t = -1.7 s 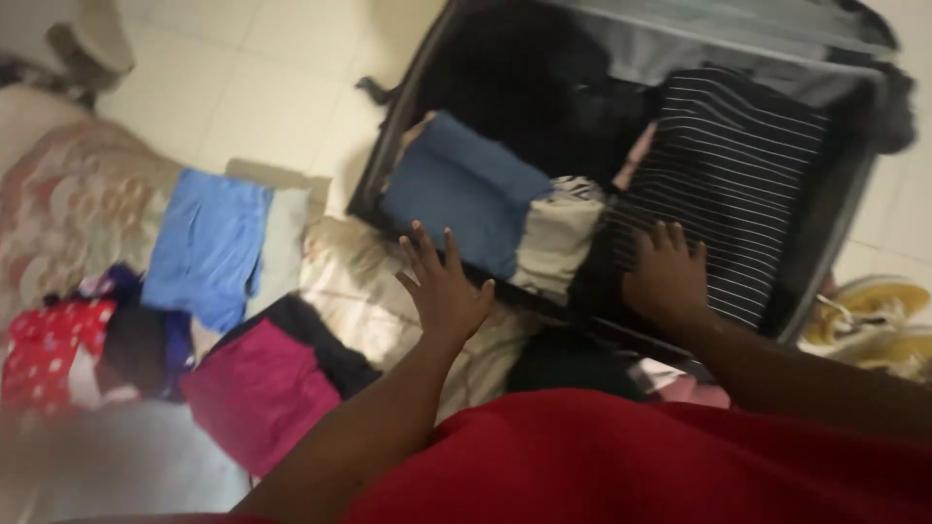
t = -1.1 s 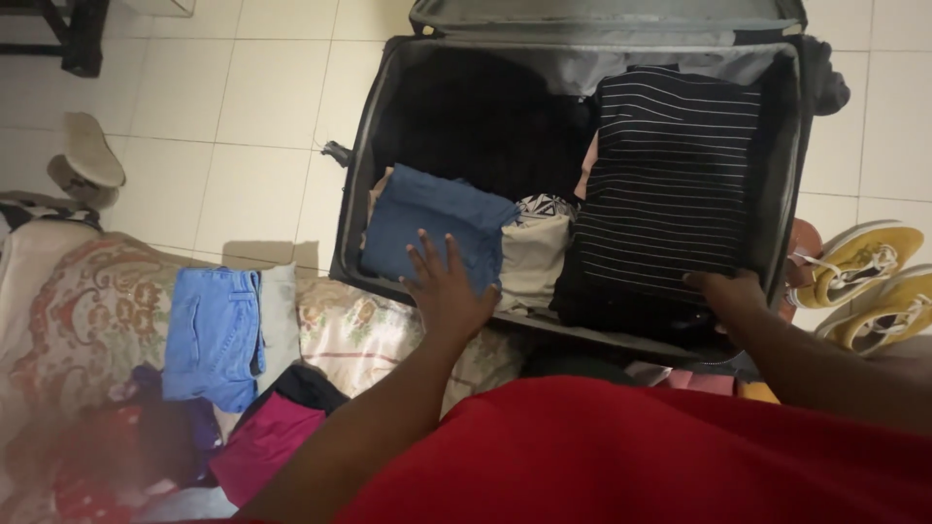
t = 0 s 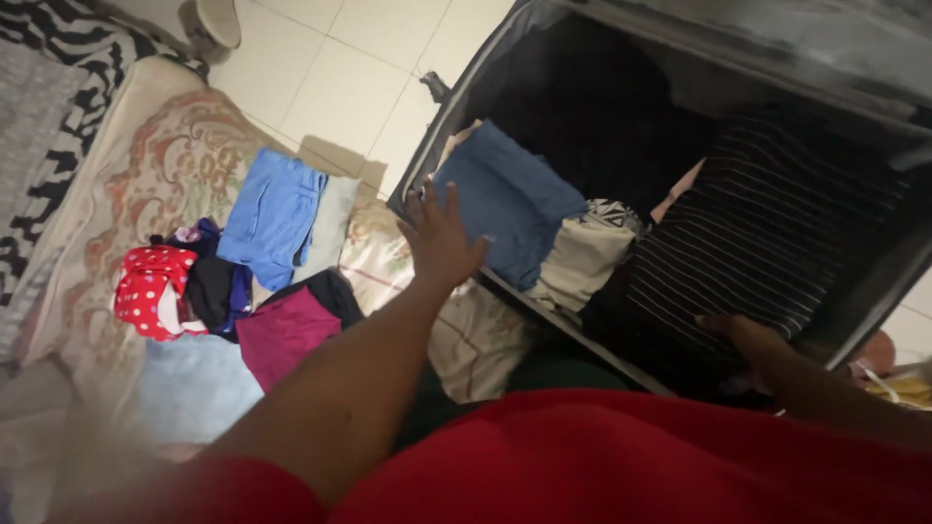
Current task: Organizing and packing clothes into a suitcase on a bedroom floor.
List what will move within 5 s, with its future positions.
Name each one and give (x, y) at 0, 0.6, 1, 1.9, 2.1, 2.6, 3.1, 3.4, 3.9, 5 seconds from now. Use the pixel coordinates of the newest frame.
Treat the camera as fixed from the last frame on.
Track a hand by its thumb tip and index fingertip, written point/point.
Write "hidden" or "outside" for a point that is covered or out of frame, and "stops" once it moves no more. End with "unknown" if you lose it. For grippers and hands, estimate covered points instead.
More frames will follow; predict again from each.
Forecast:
black sleeveless top with gold metal plate: (585, 105) (585, 105) (585, 105) (582, 100) (573, 112) (552, 167) (574, 93) (574, 41) (599, 78) (595, 62)
left hand: (487, 241)/(448, 184) (463, 206)/(442, 153) (481, 144)/(480, 106) (540, 87)/(541, 51) (520, 163)/(538, 137) (501, 264)/(529, 244) (481, 37)/(525, 29) outside outside outside
right hand: (698, 318)/(714, 326) (670, 288)/(713, 299) (598, 278)/(651, 269) (565, 220)/(606, 206) (565, 197)/(603, 193) (576, 210)/(580, 209) (621, 116)/(601, 119) (739, 62)/(715, 54) (744, 111)/(753, 79) (607, 88)/(669, 83)

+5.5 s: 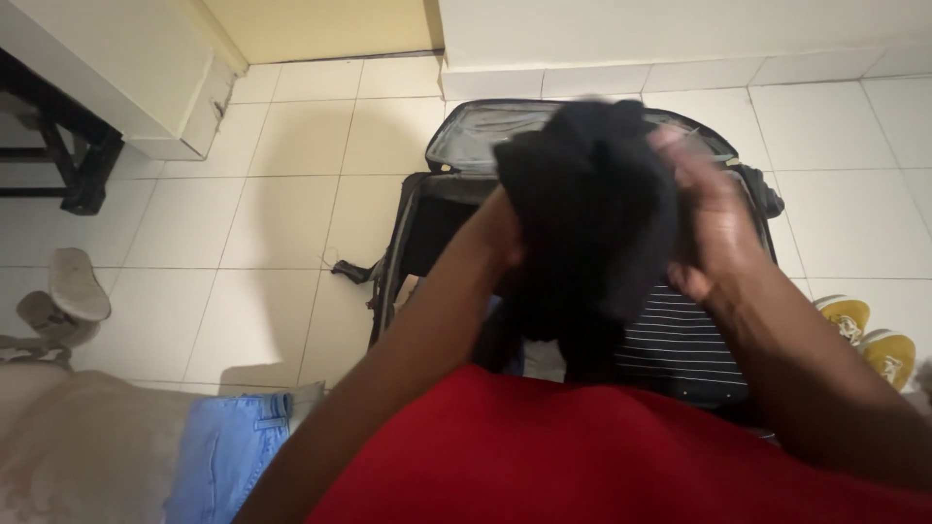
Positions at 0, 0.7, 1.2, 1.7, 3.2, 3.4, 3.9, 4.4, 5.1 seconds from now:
black sleeveless top with gold metal plate: (582, 226) (554, 208) (583, 224) (619, 218) (587, 235) (607, 225) (606, 249) (666, 235) (574, 230)
left hand: (472, 168)/(511, 156) (492, 120)/(543, 110) (465, 113)/(494, 118) (585, 191)/(584, 169) (608, 187)/(575, 154) (530, 198)/(528, 175) (499, 268)/(508, 277) (554, 217)/(558, 213) (482, 138)/(481, 130)
right hand: (664, 145)/(624, 152) (593, 231)/(621, 146) (660, 127)/(648, 142) (679, 65)/(644, 120) (667, 106)/(644, 135) (729, 91)/(715, 65) (757, 76)/(739, 114) (809, 48)/(765, 72) (700, 170)/(740, 180)

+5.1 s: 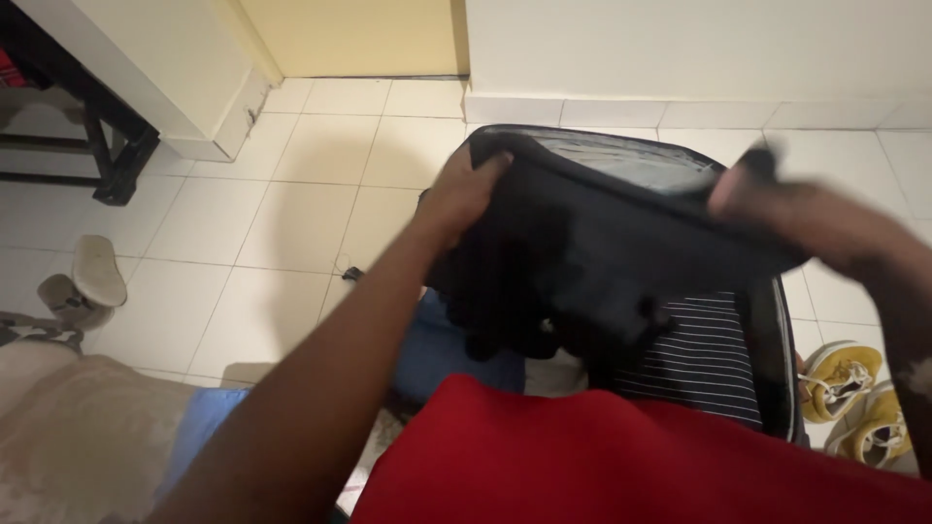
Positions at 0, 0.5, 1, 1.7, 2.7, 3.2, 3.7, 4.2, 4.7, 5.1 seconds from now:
black sleeveless top with gold metal plate: (590, 247) (582, 240) (549, 226) (609, 228) (539, 273) (546, 272) (551, 262) (560, 254) (591, 212) (590, 241)
left hand: (508, 153)/(507, 147) (487, 220)/(479, 190) (579, 129)/(564, 112) (750, 350)/(802, 267) (413, 173)/(444, 186) (432, 186)/(454, 195) (436, 160)/(456, 166) (450, 140)/(466, 142) (482, 39)/(502, 27) (487, 72)/(503, 78)
right hand: (716, 198)/(755, 212) (755, 147)/(755, 136) (688, 183)/(704, 194) (654, 233)/(639, 240) (705, 230)/(659, 218) (706, 188)/(689, 195) (716, 173)/(706, 177) (719, 139)/(728, 149) (825, 61)/(810, 41) (792, 132)/(786, 127)

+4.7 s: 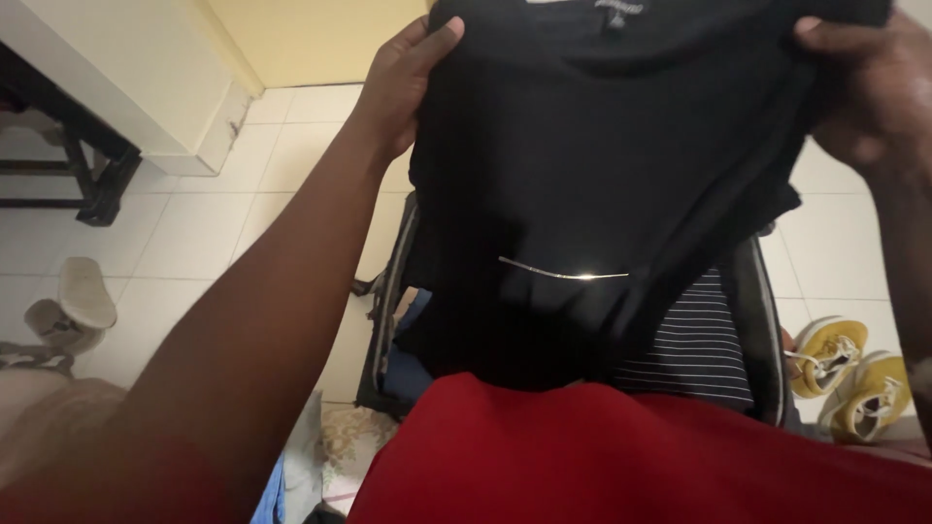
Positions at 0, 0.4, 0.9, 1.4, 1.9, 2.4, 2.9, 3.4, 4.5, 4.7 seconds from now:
black sleeveless top with gold metal plate: (575, 196) (576, 227) (573, 231) (574, 235) (547, 249) (583, 267) (563, 271) (579, 279) (553, 252) (544, 254)
left hand: (455, 29)/(475, 18) (463, 64)/(480, 71) (471, 73)/(479, 80) (504, 61)/(508, 98) (473, 147)/(479, 150) (482, 221)/(458, 201) (524, 196)/(513, 200) (477, 180)/(493, 176) (449, 151)/(456, 160) (423, 160)/(428, 167)
right hand: (792, 31)/(777, 14) (766, 105)/(761, 101) (781, 111)/(777, 105) (785, 78)/(777, 73) (700, 241)/(705, 205) (759, 124)/(746, 174) (761, 204)/(752, 210) (725, 301)/(735, 270) (715, 251)/(729, 248) (720, 179)/(707, 182)

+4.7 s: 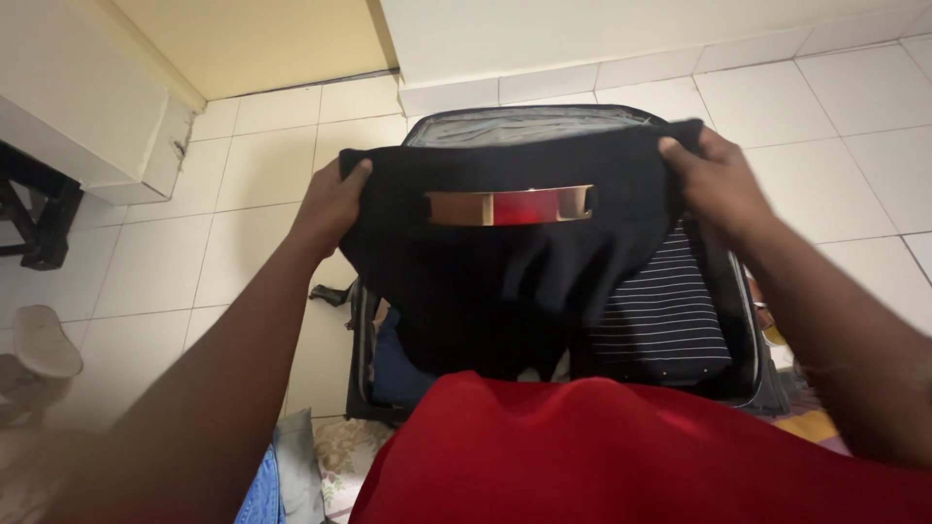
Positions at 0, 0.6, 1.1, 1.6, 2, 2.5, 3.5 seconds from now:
black sleeveless top with gold metal plate: (507, 245) (459, 241) (444, 248) (470, 226) (458, 227) (450, 294) (477, 284)
left hand: (370, 163)/(378, 169) (262, 167)/(287, 174) (223, 174)/(262, 171) (387, 122)/(410, 118) (352, 134)/(364, 143) (286, 189)/(309, 201) (337, 215)/(361, 233)
right hand: (668, 149)/(657, 153) (616, 116)/(604, 123) (599, 125)/(604, 152) (510, 91)/(504, 121) (493, 105)/(478, 131) (550, 232)/(568, 249) (529, 232)/(554, 222)

